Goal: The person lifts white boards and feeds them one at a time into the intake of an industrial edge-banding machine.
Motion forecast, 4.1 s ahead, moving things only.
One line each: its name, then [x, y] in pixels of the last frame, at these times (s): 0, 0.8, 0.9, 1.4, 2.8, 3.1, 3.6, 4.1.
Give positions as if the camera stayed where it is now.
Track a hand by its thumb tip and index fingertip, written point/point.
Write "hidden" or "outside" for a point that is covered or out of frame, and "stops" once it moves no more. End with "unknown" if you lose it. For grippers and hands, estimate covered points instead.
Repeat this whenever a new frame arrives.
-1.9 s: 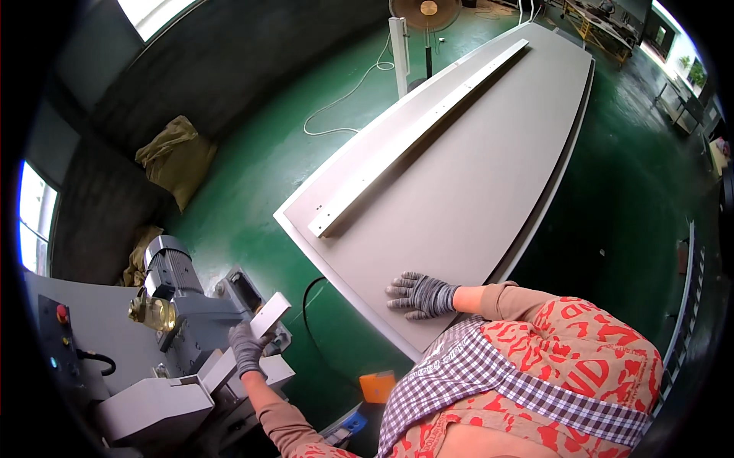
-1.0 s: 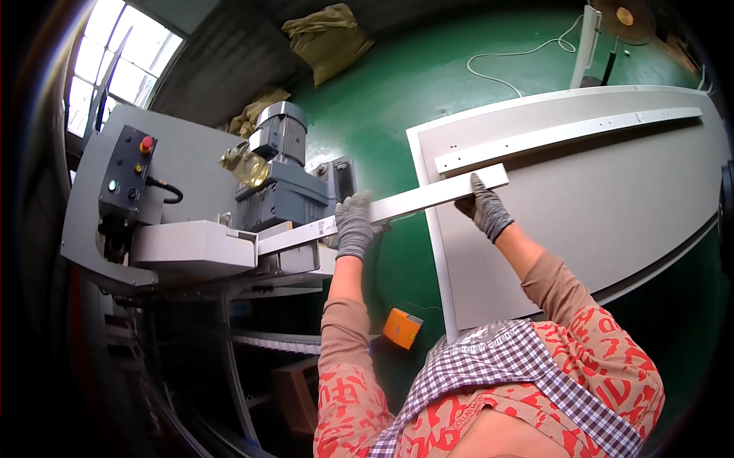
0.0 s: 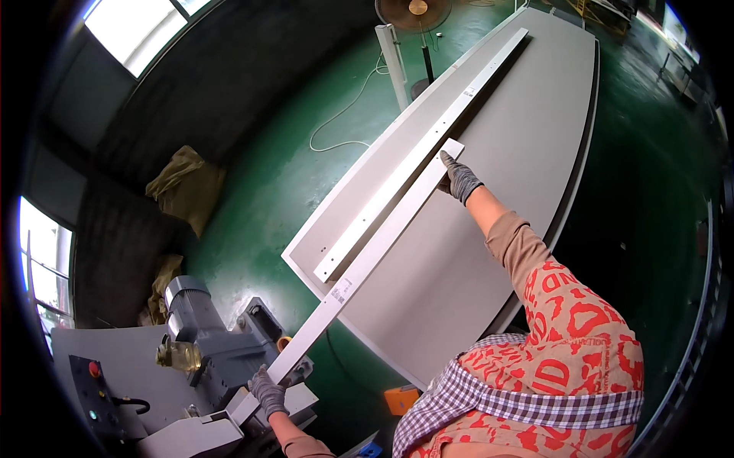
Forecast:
long white board: [356, 275] [458, 193] [465, 179] [461, 152] [427, 138] [408, 151] stops
left hand: [289, 380]/[265, 367] [366, 354]/[337, 332] [342, 389]/[319, 368] [340, 362]/[312, 344] [346, 256]/[326, 244] [354, 257]/[333, 236] [375, 388]/[350, 386] [322, 444]/[301, 454]
right hand: [442, 150]/[438, 158] [454, 178]/[447, 184] [460, 161]/[456, 167] [459, 145]/[456, 150] [490, 239]/[490, 233] [491, 232]/[490, 226] [447, 280]/[440, 270] [406, 330]/[390, 316]

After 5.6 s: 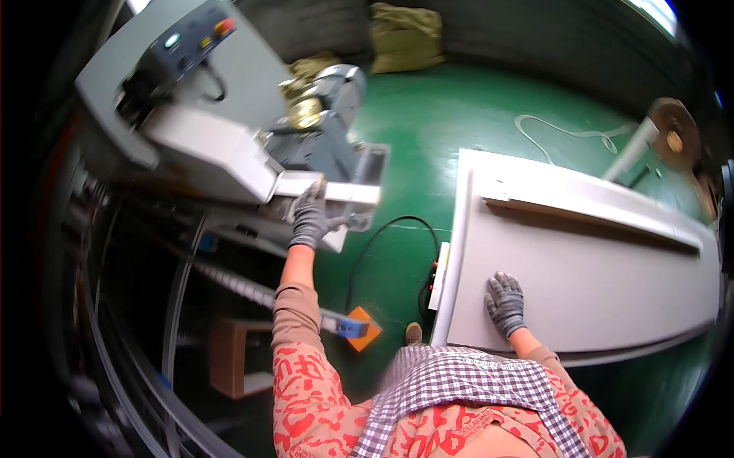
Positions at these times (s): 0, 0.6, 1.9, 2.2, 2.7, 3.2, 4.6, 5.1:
long white board: [327, 190] [426, 198] [535, 208] [563, 210] [576, 219] [624, 237] [653, 209] [640, 198]
left hand: [344, 220]/[325, 180] [399, 214]/[394, 193] [346, 208]/[339, 186] [386, 214]/[380, 193] [459, 223]/[454, 195] [385, 223]/[386, 197] [483, 198]/[486, 168] [489, 204]/[490, 183]
right hand: [491, 296]/[495, 279] [478, 266]/[481, 257] [577, 215]/[568, 222] [582, 220]/[569, 223] [487, 203]/[473, 208] [604, 242]/[595, 235] [589, 277]/[583, 275] [576, 229]/[586, 214]

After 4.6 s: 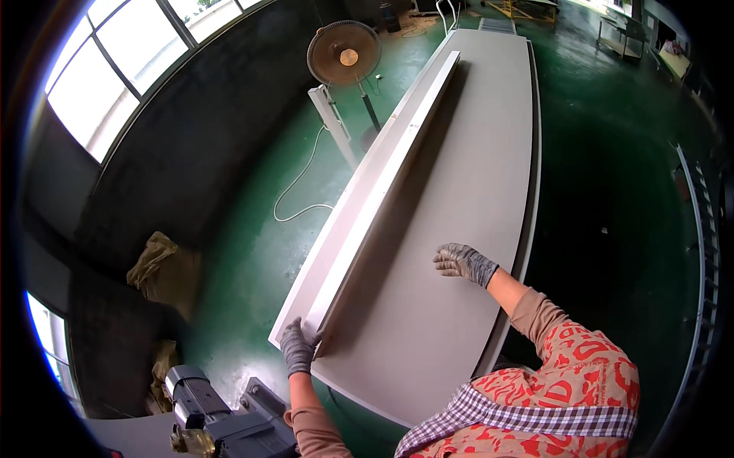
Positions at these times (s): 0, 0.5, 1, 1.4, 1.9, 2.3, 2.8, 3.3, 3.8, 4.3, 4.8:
stack of white drilled boards: [395, 180] [395, 180] [386, 195] [399, 195] [394, 199] [381, 271] [378, 336] stops
long white board: [388, 174] [370, 195] [363, 182] [382, 180] [373, 192] [349, 293] [366, 326] stops
left hand: [323, 336]/[297, 319] [332, 330]/[312, 319] [323, 333]/[314, 322] [328, 344]/[319, 333] [343, 346]/[336, 337] [340, 324]/[335, 316] [418, 380]/[395, 373] [373, 435]/[355, 435] outside outside outside
right hand: [440, 249]/[436, 251] [384, 256]/[373, 235] [351, 218]/[370, 215] [363, 226]/[383, 225] [376, 227]/[396, 223] [387, 230]/[383, 219] [430, 370]/[411, 355] stops

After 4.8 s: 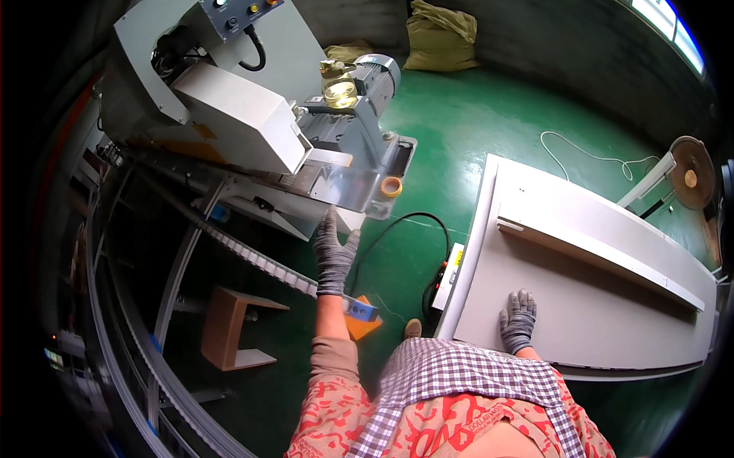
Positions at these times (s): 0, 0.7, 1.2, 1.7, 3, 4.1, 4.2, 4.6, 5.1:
long white board: hidden hidden hidden [310, 160] [392, 177] [437, 190] [446, 193] [500, 207] [526, 211]
left hand: [355, 233]/[333, 207] [356, 224]/[337, 194] [357, 219]/[342, 189] [359, 212]/[344, 182] [422, 207]/[416, 182] [393, 185]/[395, 166] [377, 184]/[381, 164] [408, 198]/[404, 178] [445, 212]/[449, 180]
right hand: [505, 313]/[515, 294] [503, 314]/[515, 295] [503, 314]/[515, 296] [504, 315]/[515, 296] [476, 238]/[468, 240] [572, 235]/[562, 237] [568, 231]/[558, 232] [552, 233]/[547, 233] [501, 202]/[487, 205]

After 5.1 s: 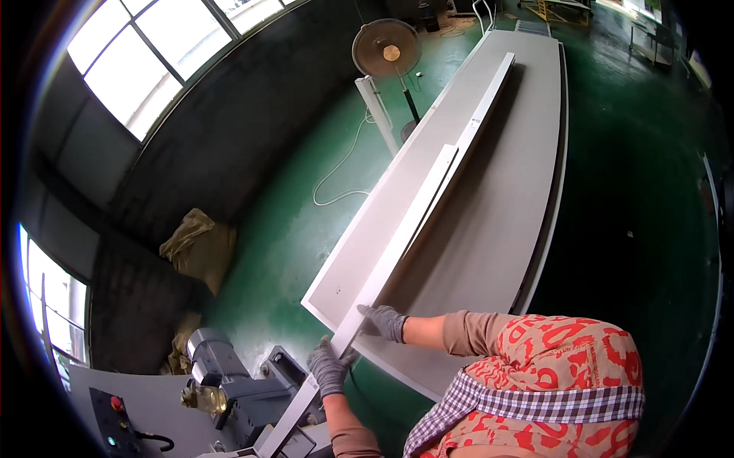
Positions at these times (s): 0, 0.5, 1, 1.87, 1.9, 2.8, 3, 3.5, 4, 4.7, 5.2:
long white board: [373, 289] [413, 240] [426, 224] [435, 188] [435, 187] [424, 205] stops
long white board with holes: hidden hidden hidden hidden hidden hidden hidden hidden hidden [262, 442] [276, 426]
left hand: [355, 358]/[324, 342] [347, 373]/[324, 369] [349, 374]/[322, 361] [364, 326]/[343, 316] [366, 323]/[345, 315] [369, 317]/[350, 303] [362, 316]/[323, 313] [361, 324]/[339, 322] [362, 329]/[338, 327] [306, 434]/[277, 436] [299, 419]/[267, 414]
right hand: [359, 301]/[359, 313] [437, 201]/[430, 208] [426, 208]/[419, 210] [470, 258]/[469, 253] [475, 259]/[474, 255] [476, 263]/[473, 256] [476, 262]/[473, 255] [474, 260]/[470, 253] [472, 258]/[468, 250] [450, 288]/[447, 281] [449, 321]/[446, 321]

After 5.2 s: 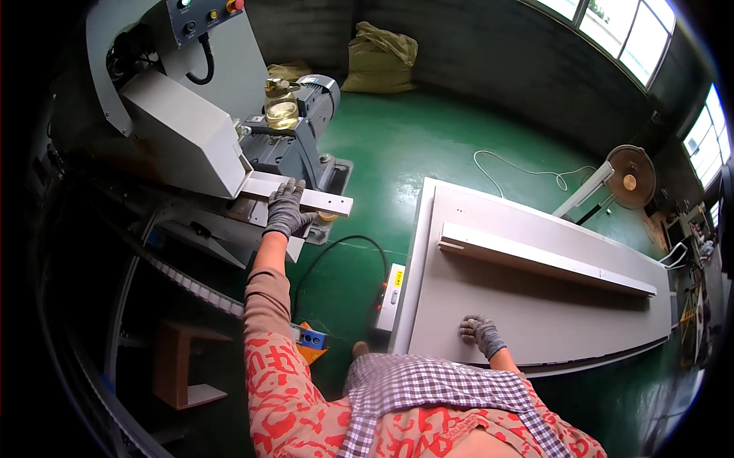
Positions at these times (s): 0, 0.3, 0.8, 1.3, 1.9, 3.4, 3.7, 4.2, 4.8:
long white board with holes: [296, 195] [317, 201] [347, 206] [381, 214] [428, 227] [543, 262] [576, 262] [566, 261] [566, 259]
left hand: [314, 217]/[301, 180] [344, 220]/[335, 197] [414, 233]/[406, 212] [371, 229]/[365, 183] [331, 223]/[333, 201] [364, 234]/[361, 210] [422, 239]/[419, 213] [448, 250]/[443, 227] [461, 244]/[465, 214]
right hand: [469, 319]/[466, 316] [462, 317]/[458, 317] [447, 233]/[427, 242] [491, 230]/[480, 238] [545, 248]/[532, 246] [546, 268]/[537, 267] [560, 298]/[552, 296] [519, 346]/[514, 345] [521, 338]/[518, 338]

